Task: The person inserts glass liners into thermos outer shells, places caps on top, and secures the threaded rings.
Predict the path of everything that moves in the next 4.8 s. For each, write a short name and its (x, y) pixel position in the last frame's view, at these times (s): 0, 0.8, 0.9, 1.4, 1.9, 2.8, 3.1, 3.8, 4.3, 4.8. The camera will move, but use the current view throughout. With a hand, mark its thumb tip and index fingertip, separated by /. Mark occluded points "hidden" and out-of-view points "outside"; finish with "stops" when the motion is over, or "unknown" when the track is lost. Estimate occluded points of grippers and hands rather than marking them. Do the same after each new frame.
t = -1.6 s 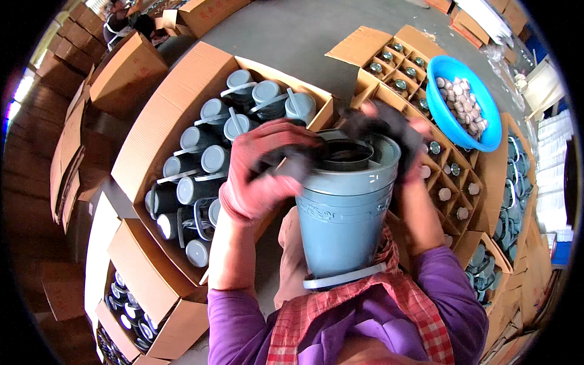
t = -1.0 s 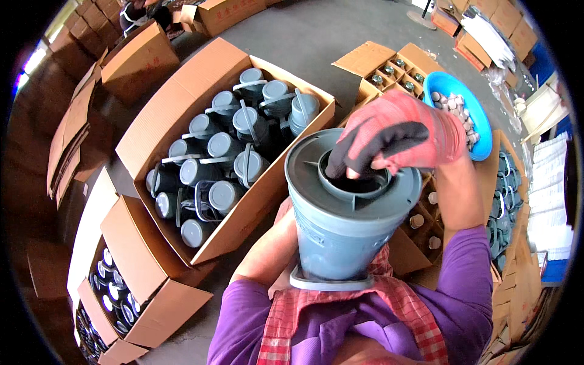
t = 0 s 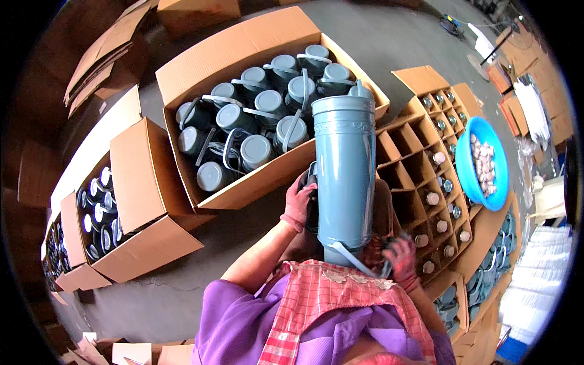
blue-grey thermos shell: (345, 178) (346, 78) (345, 86) (327, 115) stops
blue-grey thermos shell: (301, 93) (301, 93) (301, 93) (302, 92) (377, 144) (366, 171) (369, 190) (382, 174) (376, 175) (376, 175)
blue-grey threaded base cap: hidden hidden hidden hidden hidden (371, 111) (384, 131) (393, 124) (380, 123) (404, 118)
left hand: (315, 184)/(313, 171) (299, 78)/(312, 93) (299, 73)/(302, 82) (295, 84)/(289, 82) (326, 236)/(348, 217) (337, 68)/(360, 73) (356, 88)/(386, 101) (339, 64)/(384, 75) (331, 96)/(347, 74) (382, 130)/(392, 106)
right hand: (380, 262)/(384, 252) (355, 42)/(370, 44) (350, 58)/(363, 62) (335, 113)/(343, 114) (419, 84)/(398, 81) (423, 124)/(403, 101) (409, 140)/(405, 126) (421, 139)/(398, 110) (405, 148)/(403, 147) (423, 181)/(432, 182)

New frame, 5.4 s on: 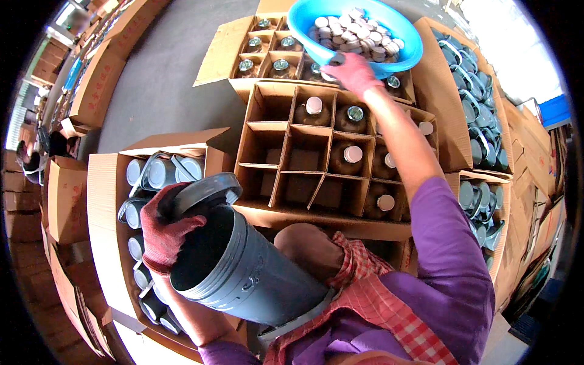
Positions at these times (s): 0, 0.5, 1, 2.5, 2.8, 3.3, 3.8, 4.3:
blue-grey thermos shell: (248, 270) (248, 270) (248, 270) (248, 270) (248, 270) (272, 293) (275, 291) (268, 272)
blue-grey threaded base cap: (206, 193) (205, 184) (219, 164) (114, 227) (163, 298) (182, 319) (188, 306) (195, 279)
silvery glass liner: (353, 118) (349, 113) (358, 116) (188, 308) hidden hidden hidden hidden
left hand: (203, 222)/(188, 188) (201, 208)/(189, 187) (196, 172)/(199, 163) (110, 252)/(111, 218) (214, 326)/(161, 254) (230, 332)/(184, 300) (229, 306)/(186, 271) (235, 294)/(188, 250)
right hand: (325, 70)/(333, 66) (347, 114)/(352, 100) (361, 120)/(358, 89) (235, 254)/(198, 244) (204, 180)/(170, 157) (272, 287)/(222, 233) (243, 303)/(209, 248) (242, 166)/(198, 178)

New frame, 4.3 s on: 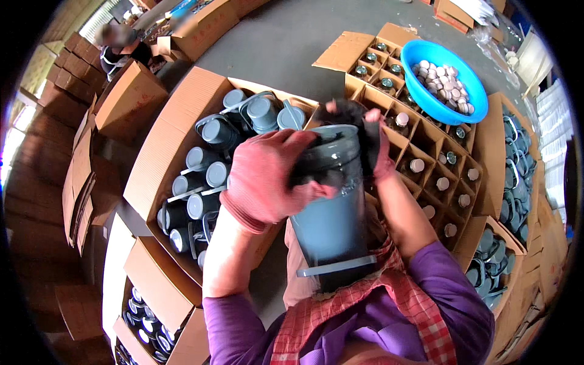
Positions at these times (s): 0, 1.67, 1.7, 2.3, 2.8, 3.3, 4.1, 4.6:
blue-grey thermos shell: (328, 214) (349, 217) (350, 220) (359, 196) (311, 197) (241, 118) (242, 113) (243, 148)
blue-grey threaded base cap: (327, 146) (335, 177) (335, 181) (362, 133) (254, 147) hidden hidden hidden
left hand: (331, 186)/(316, 136) (322, 159)/(334, 153) (331, 163)/(343, 157) (323, 205)/(321, 199) (275, 206)/(285, 204) (244, 148)/(250, 145) (282, 172)/(265, 163) (282, 176)/(262, 165)
right hand: (374, 109)/(329, 109) (383, 184)/(363, 170) (379, 187)/(360, 175) (406, 130)/(394, 119) (396, 254)/(391, 237) (242, 87)/(259, 66) (233, 63)/(244, 50) (238, 146)/(240, 134)

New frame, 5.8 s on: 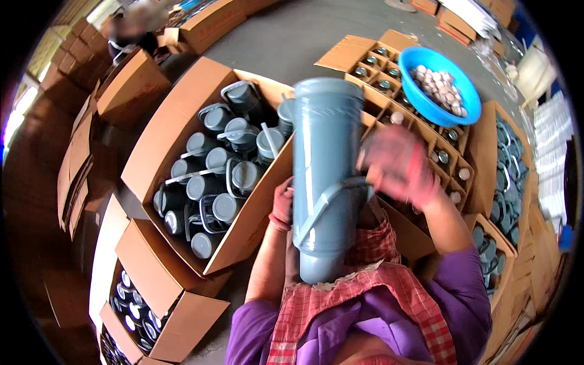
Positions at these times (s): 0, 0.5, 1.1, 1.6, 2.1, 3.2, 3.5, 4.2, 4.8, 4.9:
blue-grey thermos shell: (326, 178) (324, 206) (321, 184) (321, 184) (321, 184) (321, 184) (321, 184) (332, 197) (326, 190) (327, 188)
blue-grey threaded base cap: (328, 89) (299, 140) (288, 134) (294, 114) (299, 112) (229, 91) (319, 129) (334, 145) (323, 134) (324, 132)
silvery glass liner: (394, 120) (394, 120) (394, 120) (398, 129) (401, 102) (316, 145) hidden hidden hidden hidden
left hand: (298, 188)/(303, 177) (259, 120)/(283, 110) (214, 122)/(229, 104) (257, 107)/(260, 95) (297, 118)/(322, 118) (207, 109)/(224, 92) (294, 162)/(284, 117) (305, 172)/(298, 137) (317, 176)/(310, 124) (310, 165)/(307, 117)
right hand: (370, 177)/(369, 160) (311, 140)/(309, 130) (333, 130)/(328, 108) (392, 130)/(390, 118) (389, 90)/(384, 57) (341, 148)/(317, 130) (361, 80)/(323, 89) (381, 120)/(363, 120) (370, 143)/(342, 116) (403, 107)/(348, 91)

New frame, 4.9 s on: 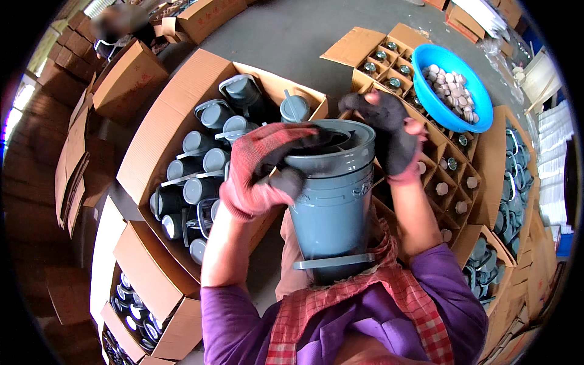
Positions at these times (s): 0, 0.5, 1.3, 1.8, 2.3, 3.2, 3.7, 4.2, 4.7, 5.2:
blue-grey thermos shell: (331, 208) (328, 204) (335, 211) (378, 221) (323, 197) (271, 85) (264, 102) (264, 102) hidden hidden
blue-grey thermos shell: (294, 109) (294, 109) (294, 109) (294, 109) (294, 109) (294, 109) (294, 117) (285, 108) (273, 155) (339, 182)
blue-grey threaded base cap: (328, 146) (327, 149) (333, 159) (394, 180) (295, 133) hidden hidden hidden hidden hidden
left hand: (315, 196)/(311, 132) (287, 150)/(306, 134) (288, 145)/(301, 135) (364, 164)/(373, 157) (288, 195)/(301, 192) (272, 141)/(260, 135) (278, 152)/(266, 141) (276, 150)/(265, 139) (248, 150)/(270, 134) (295, 161)/(321, 149)
right hand: (421, 125)/(358, 100) (375, 113)/(331, 118) (414, 186)/(349, 151) (408, 204)/(391, 173) (390, 264)/(385, 228) (269, 61)/(281, 46) (283, 103)/(299, 95) (278, 81)/(299, 77) (344, 239)/(326, 204) (387, 259)/(390, 248)

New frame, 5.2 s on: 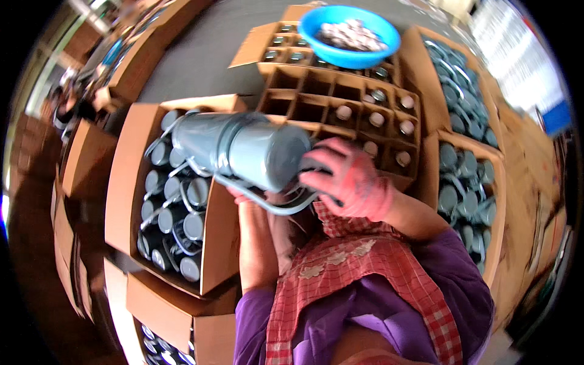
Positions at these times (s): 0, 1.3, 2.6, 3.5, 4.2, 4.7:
blue-grey thermos shell: (242, 149) (281, 158) stops
blue-grey threaded base cap: hidden (251, 108) hidden hidden (157, 104) (182, 79)
silvery glass liner: (369, 150) hidden (366, 153) (213, 77) (262, 66) (267, 114)
left hand: (224, 158)/(244, 140) (147, 161)/(172, 90) unknown
right hand: (322, 195)/(309, 180) (286, 98)/(271, 78) (366, 156)/(364, 132) (266, 95)/(223, 62) (280, 1)/(257, 1) (289, 64)/(261, 58)

